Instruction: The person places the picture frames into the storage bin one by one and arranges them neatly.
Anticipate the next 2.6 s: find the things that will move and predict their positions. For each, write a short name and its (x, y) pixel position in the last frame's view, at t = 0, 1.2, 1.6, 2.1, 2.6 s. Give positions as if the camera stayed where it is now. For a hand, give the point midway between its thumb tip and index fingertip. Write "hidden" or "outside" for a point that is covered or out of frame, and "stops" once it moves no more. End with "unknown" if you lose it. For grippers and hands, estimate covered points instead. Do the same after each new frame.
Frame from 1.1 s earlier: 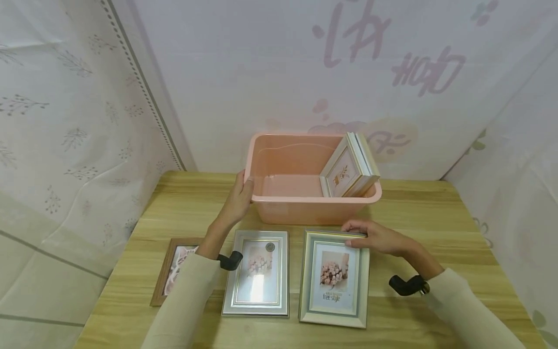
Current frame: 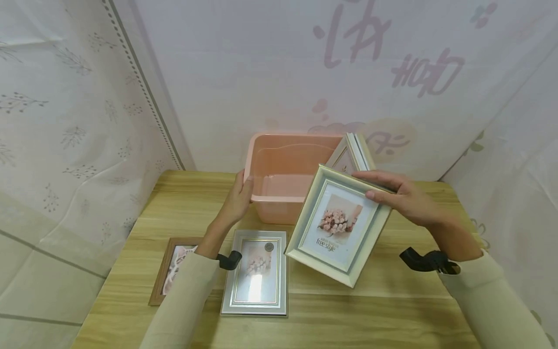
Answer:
pale gold picture frame with blue sides: (339, 224) (342, 137) (336, 143) (330, 156) hidden
right hand: (355, 185) (378, 114) (365, 120) (350, 134) unknown

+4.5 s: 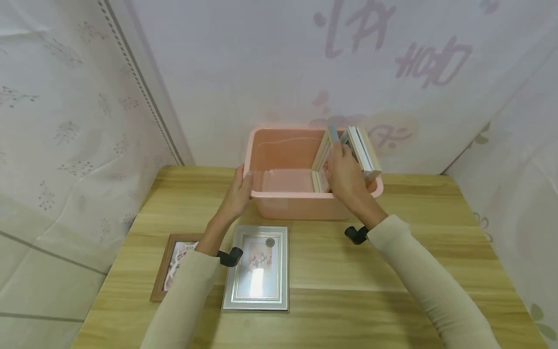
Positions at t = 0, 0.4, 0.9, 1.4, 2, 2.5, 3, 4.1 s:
right hand: (328, 154) (328, 154) (333, 150) (335, 152) (320, 158) (293, 181) (275, 216) (267, 233)

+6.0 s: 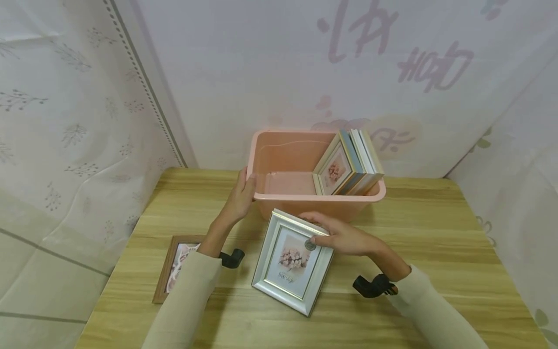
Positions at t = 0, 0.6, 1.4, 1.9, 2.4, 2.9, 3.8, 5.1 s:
silver-white picture frame: (293, 261) (310, 229) (337, 159) (344, 131) (332, 141) (324, 155) (320, 166) (323, 169)
right hand: (299, 230) (320, 196) (371, 123) (381, 105) (353, 119) (337, 134) (323, 149) (325, 156)

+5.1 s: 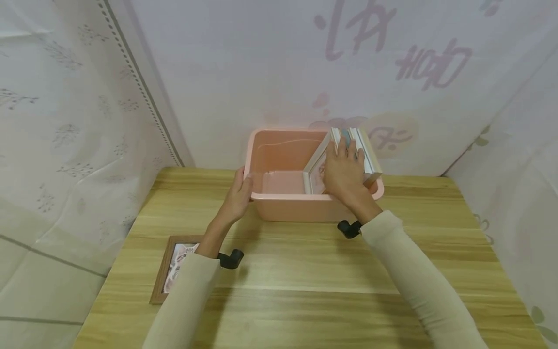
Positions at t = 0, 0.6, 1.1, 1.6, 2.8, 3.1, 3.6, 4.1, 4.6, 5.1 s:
small brown wooden picture frame: (178, 269) (178, 269) (178, 269) (178, 269) (178, 269) (178, 269) (189, 269) (193, 262) (205, 233) (209, 210)
left hand: (243, 168) (244, 168) (243, 168) (243, 168) (207, 221) (196, 237) (196, 242) (200, 232) (206, 212) (206, 191)
right hand: (323, 155) (345, 162) (351, 167) (356, 168) stops

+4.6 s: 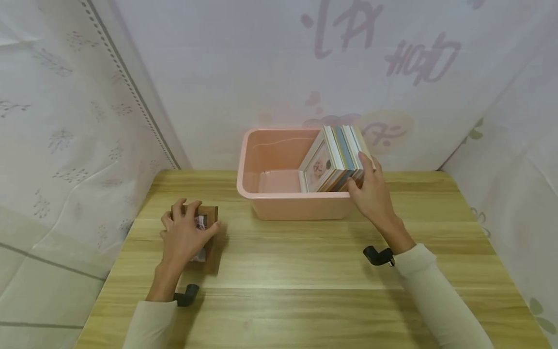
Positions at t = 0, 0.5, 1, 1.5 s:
small brown wooden picture frame: (195, 235) (196, 211) (205, 185) (224, 151)
left hand: (202, 213) (201, 192) (206, 159) (229, 126)

